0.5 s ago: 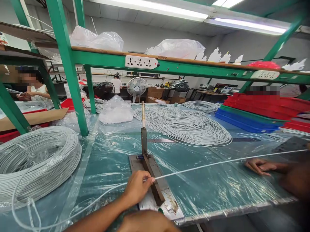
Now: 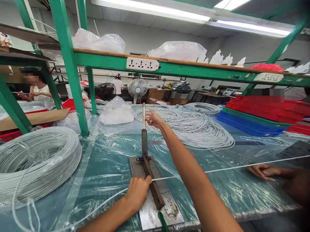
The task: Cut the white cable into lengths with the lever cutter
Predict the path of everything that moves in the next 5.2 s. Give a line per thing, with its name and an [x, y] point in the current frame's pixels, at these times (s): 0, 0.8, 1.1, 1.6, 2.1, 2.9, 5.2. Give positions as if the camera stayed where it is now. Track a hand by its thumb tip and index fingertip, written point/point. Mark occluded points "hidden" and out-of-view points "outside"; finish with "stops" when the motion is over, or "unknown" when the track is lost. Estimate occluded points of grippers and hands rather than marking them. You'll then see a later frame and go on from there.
cutter lever with brass-coloured handle: [144, 121] [169, 139] [182, 190] [181, 202] [180, 196] [144, 119] [143, 122]
white cable: [147, 181] [150, 181] [150, 181] [150, 182] [143, 180] [132, 185] [104, 203]
left hand: [147, 183]/[151, 185] [153, 180]/[147, 183] [153, 180]/[147, 183] [154, 180]/[147, 183] [150, 178]/[142, 185] [135, 183]/[135, 193] unknown
right hand: [150, 108]/[144, 115] [176, 125]/[168, 134] [193, 207]/[181, 192] [182, 219]/[181, 220] [197, 227]/[176, 197] [148, 107]/[141, 114] [102, 198]/[83, 206]

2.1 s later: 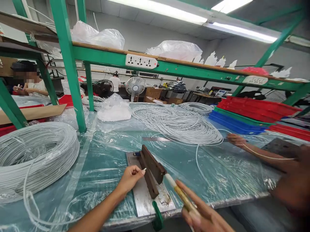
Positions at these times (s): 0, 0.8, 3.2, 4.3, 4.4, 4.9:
cutter lever with brass-coloured handle: [174, 185] [142, 115] [142, 117] stops
white cable: [141, 172] [131, 176] [104, 192] [142, 174] [144, 172] [146, 172]
left hand: [147, 170]/[140, 176] [133, 174]/[133, 184] unknown
right hand: [188, 210]/[171, 186] [146, 104]/[139, 111] [103, 187]/[84, 195] [140, 154]/[132, 165] [151, 112]/[146, 114] [150, 105]/[140, 112]

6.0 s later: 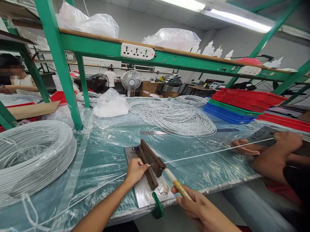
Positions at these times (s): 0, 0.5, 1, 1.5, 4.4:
cutter lever with brass-coloured handle: [173, 180] [175, 168] [146, 108] [139, 111] [139, 112]
white cable: [146, 166] [137, 166] [138, 185] [123, 162] [144, 170]
left hand: [149, 164]/[143, 168] [146, 163]/[141, 171] [145, 181]/[146, 188] [127, 160]/[132, 169] [148, 169]/[148, 175]
right hand: [174, 195]/[169, 190] [188, 184]/[171, 171] [154, 95]/[142, 104] [134, 107]/[134, 106] unknown

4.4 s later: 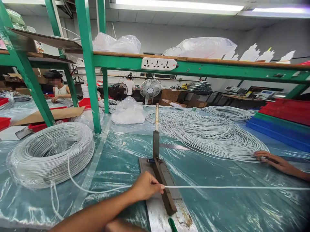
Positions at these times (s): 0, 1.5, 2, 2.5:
cutter lever with brass-coloured handle: [157, 122] [195, 198] hidden hidden
white cable: [159, 187] [161, 185] [161, 185] [154, 183]
left hand: [164, 187]/[163, 193] [166, 185]/[156, 186] [167, 185]/[156, 187] [161, 182]/[153, 186]

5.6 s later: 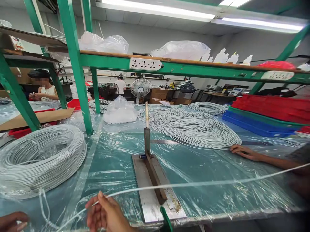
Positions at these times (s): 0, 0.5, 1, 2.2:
cutter lever with brass-coloured handle: [147, 120] [147, 120] [147, 120] [180, 176]
white cable: [104, 197] [132, 174] hidden [152, 176]
right hand: [107, 186]/[88, 206] [98, 173]/[96, 189] [145, 144]/[140, 149] [192, 181]/[185, 176]

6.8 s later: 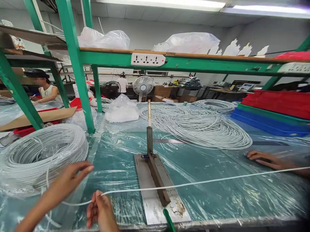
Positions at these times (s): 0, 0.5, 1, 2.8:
white cable: [102, 194] [155, 183] [151, 181] [148, 180]
left hand: [93, 169]/[95, 171] [158, 184]/[158, 188] [150, 181]/[154, 185] [156, 177]/[150, 183]
right hand: [103, 186]/[93, 198] [120, 183]/[121, 190] unknown

